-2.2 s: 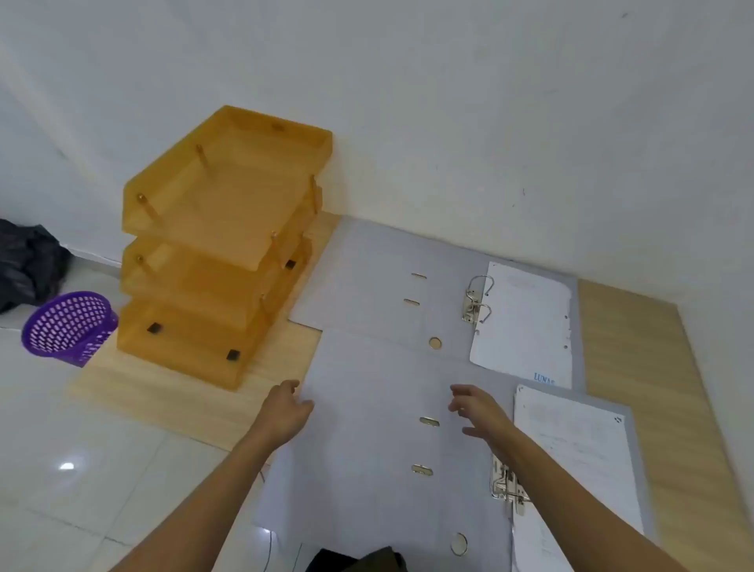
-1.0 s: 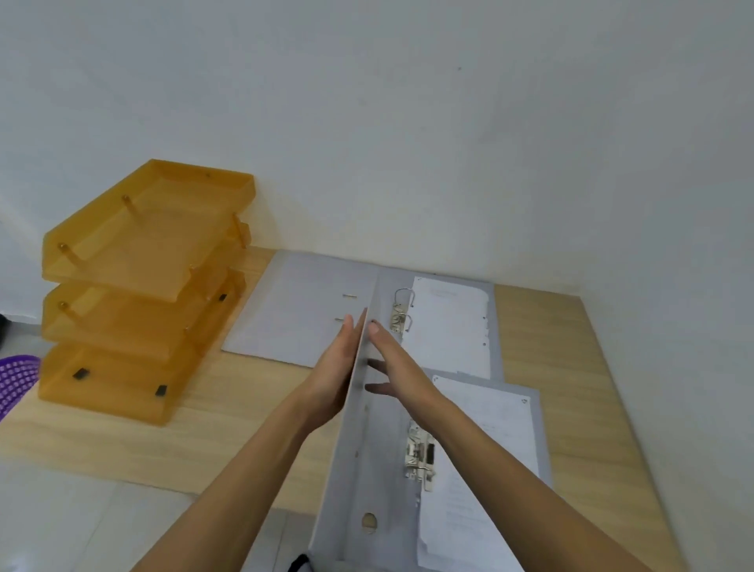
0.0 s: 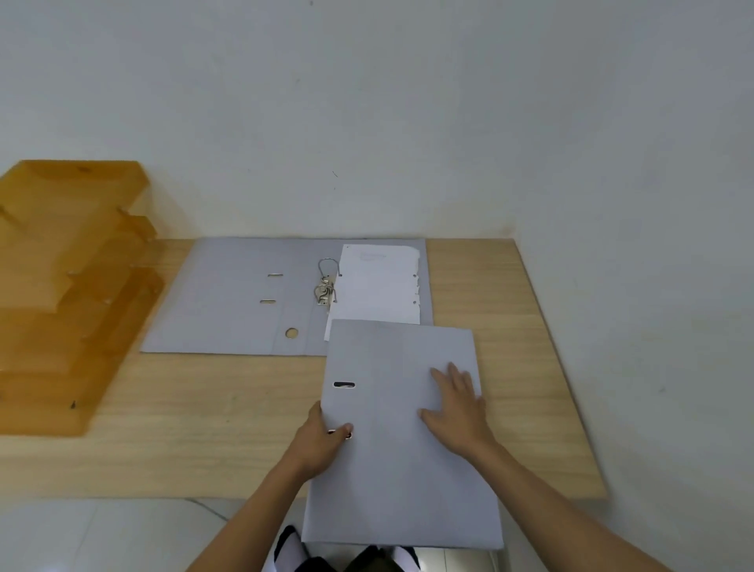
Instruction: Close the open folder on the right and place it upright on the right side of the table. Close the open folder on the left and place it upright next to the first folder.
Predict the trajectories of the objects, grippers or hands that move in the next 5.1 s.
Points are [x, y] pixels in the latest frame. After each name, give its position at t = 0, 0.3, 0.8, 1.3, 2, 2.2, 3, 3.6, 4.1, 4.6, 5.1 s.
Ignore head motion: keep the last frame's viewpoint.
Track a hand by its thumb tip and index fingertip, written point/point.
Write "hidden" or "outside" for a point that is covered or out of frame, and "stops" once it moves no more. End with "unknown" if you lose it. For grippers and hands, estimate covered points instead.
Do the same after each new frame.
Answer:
grey lever arch folder: [401, 430] [401, 431] [427, 400] [470, 329] [543, 304] [548, 291] [547, 241] [547, 255] stops
grey lever arch folder: [297, 295] [297, 295] [297, 295] [297, 295] [297, 295] [297, 295] [297, 295] [297, 295] [297, 295] [297, 295] [312, 318]
left hand: [349, 426]/[327, 403] [351, 426]/[333, 410] [415, 334]/[436, 356] [493, 296]/[494, 283] [526, 340]/[525, 261] [540, 328]/[533, 249] [571, 270]/[544, 223] [446, 303]/[447, 297] [288, 318]/[294, 312] [204, 338]/[207, 324] [187, 346]/[160, 337]
right hand: [420, 410]/[433, 369] [428, 442]/[437, 391] [440, 346]/[459, 346] [484, 276]/[504, 249] [541, 338]/[556, 295] [562, 334]/[571, 302] [581, 266]/[560, 277] [513, 289]/[505, 296] [347, 301]/[344, 311] [262, 314]/[264, 300] [276, 356]/[278, 336]

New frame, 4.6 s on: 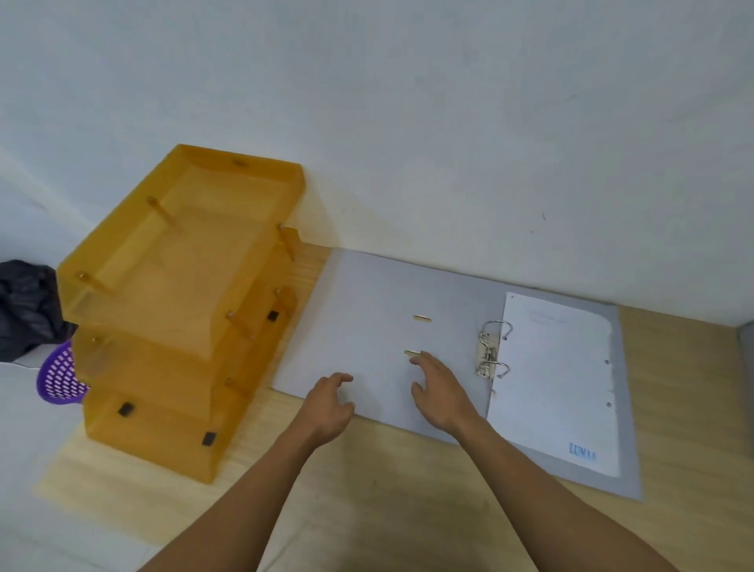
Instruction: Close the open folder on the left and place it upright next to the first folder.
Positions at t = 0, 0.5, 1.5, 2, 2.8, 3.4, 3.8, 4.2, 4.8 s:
grey lever arch folder: [459, 354] [464, 389] [451, 401] [502, 405] [525, 421] [537, 430] [594, 421] [682, 398] outside
left hand: [351, 403]/[350, 378] [324, 399]/[293, 376] [330, 312]/[364, 315] [496, 356]/[482, 329] [492, 422]/[491, 418] [477, 388]/[485, 414] [660, 407]/[650, 414] outside/[751, 413] outside
right hand: [416, 383]/[414, 358] [428, 443]/[426, 409] [351, 335]/[361, 315] [507, 335]/[502, 314] [561, 466]/[561, 416] [568, 443]/[581, 423] [687, 411]/[634, 387] outside outside

